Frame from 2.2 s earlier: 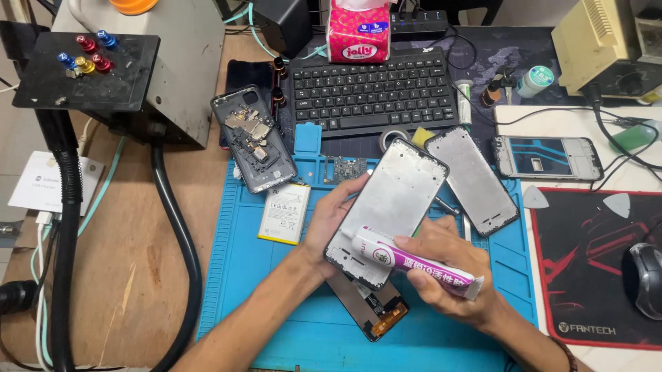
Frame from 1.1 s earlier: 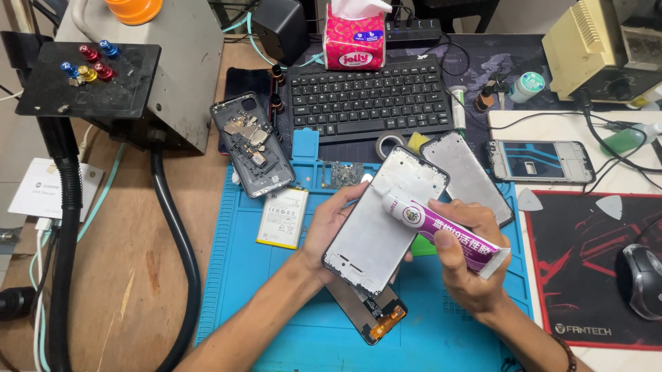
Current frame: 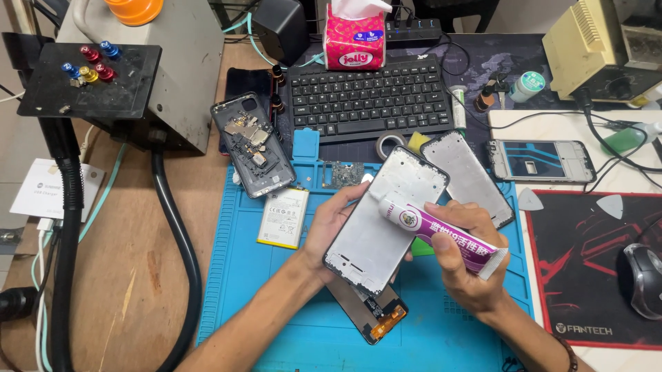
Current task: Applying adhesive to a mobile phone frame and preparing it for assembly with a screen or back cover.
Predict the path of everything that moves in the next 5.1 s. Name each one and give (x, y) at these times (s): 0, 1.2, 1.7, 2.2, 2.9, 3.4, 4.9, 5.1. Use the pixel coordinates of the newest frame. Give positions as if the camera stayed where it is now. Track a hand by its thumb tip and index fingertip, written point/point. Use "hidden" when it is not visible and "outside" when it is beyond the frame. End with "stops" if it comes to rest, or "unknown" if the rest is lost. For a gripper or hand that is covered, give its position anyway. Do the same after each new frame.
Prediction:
purple and white adhesive tube: (441, 234) (438, 237) (437, 238) (436, 239) (435, 240) (433, 242) stops
right hand: (439, 236)/(434, 212) (435, 239)/(434, 219) (434, 241)/(431, 221) (433, 241)/(430, 220) (432, 244)/(429, 220) (427, 249)/(424, 225) stops

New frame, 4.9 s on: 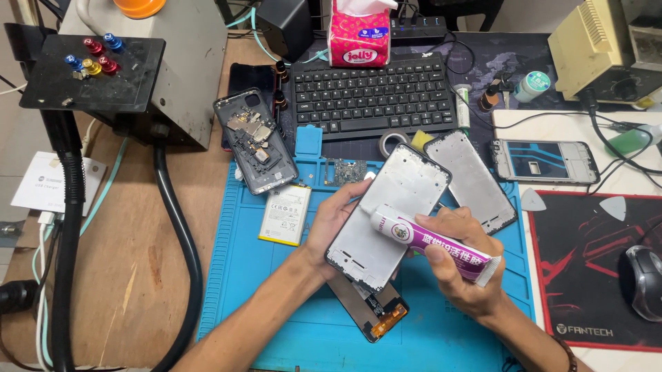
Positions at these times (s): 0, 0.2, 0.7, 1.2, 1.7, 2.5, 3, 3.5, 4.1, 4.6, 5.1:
purple and white adhesive tube: (434, 244) (433, 244) (433, 245) (430, 247) (428, 248) (428, 247) (425, 251) (423, 252) (422, 256) stops
left hand: (373, 182)/(414, 208) (372, 182)/(413, 207) (371, 181)/(407, 208) (370, 181)/(406, 208) (371, 181)/(404, 208) stops
right hand: (429, 251)/(424, 225) (429, 251)/(424, 227) (428, 251)/(421, 227) (425, 254)/(419, 227) (423, 253)/(417, 226) (423, 254)/(417, 228) (419, 257)/(412, 229) (418, 258)/(411, 232) (414, 262)/(408, 236) stops

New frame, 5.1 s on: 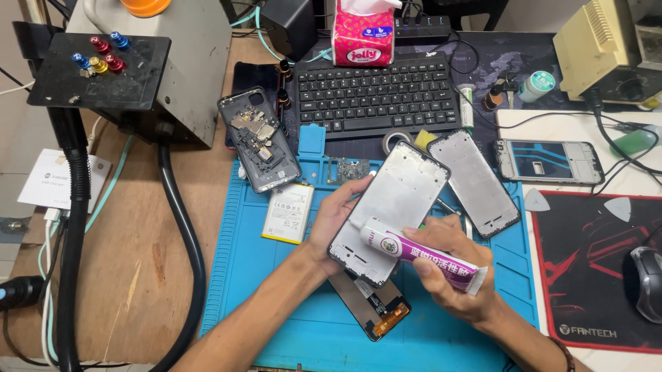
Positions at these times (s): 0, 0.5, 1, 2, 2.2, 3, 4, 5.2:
silver phone frame with black rim: (390, 215) (389, 215) (390, 215) (389, 215) (389, 214) (390, 215) (390, 235) (390, 236)
purple and white adhesive tube: (422, 256) (422, 257) (422, 256) (420, 260) (418, 263) (421, 260) (471, 220) (469, 220)
left hand: (372, 177)/(404, 203) (372, 177)/(404, 204) (372, 177)/(403, 206) (372, 178)/(403, 204) (373, 177)/(403, 203) (373, 178)/(407, 205) (381, 180)/(431, 223) (382, 181)/(432, 219)
right hand: (415, 262)/(410, 235) (415, 265)/(410, 237) (416, 263)/(409, 235) (415, 268)/(407, 238) (412, 273)/(405, 243) (415, 269)/(409, 240) (470, 224)/(473, 199) (465, 224)/(470, 198)

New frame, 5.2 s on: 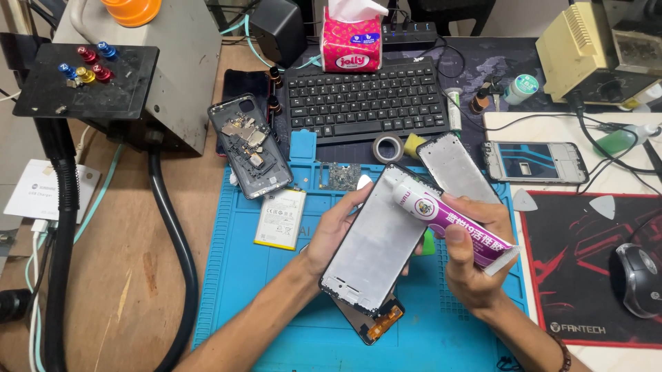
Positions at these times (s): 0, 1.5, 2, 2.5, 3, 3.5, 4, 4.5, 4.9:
purple and white adhesive tube: (455, 222) (452, 227) (451, 230) (451, 231) (451, 232) (447, 234) (445, 237) stops
right hand: (452, 226)/(456, 200) (450, 230)/(450, 205) (449, 232)/(447, 210) (450, 233)/(445, 211) (449, 234)/(445, 212) (445, 237)/(442, 214) (442, 238)/(439, 217) stops

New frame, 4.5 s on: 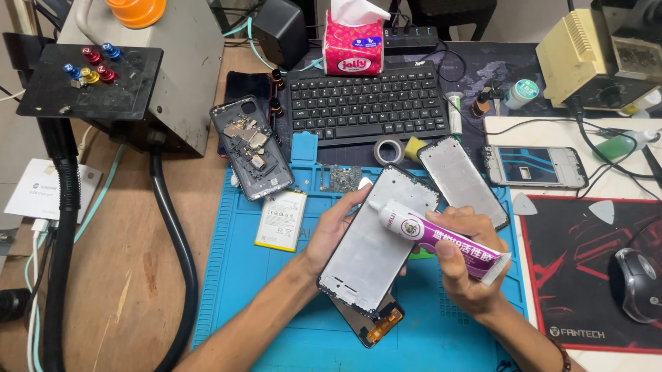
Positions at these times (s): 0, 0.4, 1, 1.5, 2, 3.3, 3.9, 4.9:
silver phone frame with black rim: (378, 241) (378, 241) (378, 242) (379, 243) (383, 226) (405, 208) (406, 218) (410, 222)
purple and white adhesive tube: (444, 241) (443, 240) (452, 231) (455, 227) (505, 188) (439, 209) (424, 240) (425, 241)
left hand: (367, 186)/(417, 223) (368, 186)/(416, 223) (371, 188)/(420, 215) (372, 188)/(420, 219) (362, 179)/(413, 189) (338, 168)/(388, 152) (349, 175)/(400, 164) (353, 178)/(403, 167)
right hand: (442, 244)/(438, 221) (442, 243)/(440, 224) (451, 232)/(449, 210) (455, 228)/(452, 207) (530, 192)/(505, 167) (439, 226)/(421, 180) (407, 251)/(408, 220) (409, 251)/(408, 221)

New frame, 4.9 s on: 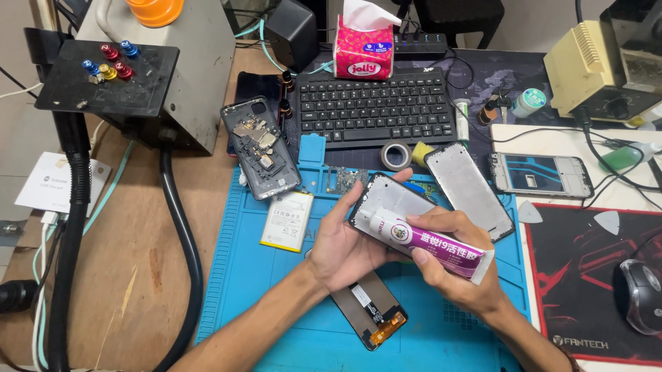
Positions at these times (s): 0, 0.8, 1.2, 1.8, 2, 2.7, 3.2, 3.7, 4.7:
purple and white adhesive tube: (431, 244) (428, 246) (425, 244) (424, 249) (423, 251) (423, 251) (422, 252) stops
right hand: (415, 254)/(415, 224) (411, 252)/(409, 226) (411, 251)/(407, 224) (409, 257)/(405, 232) (407, 257)/(403, 231) (408, 258)/(404, 233) (406, 259)/(403, 234) stops

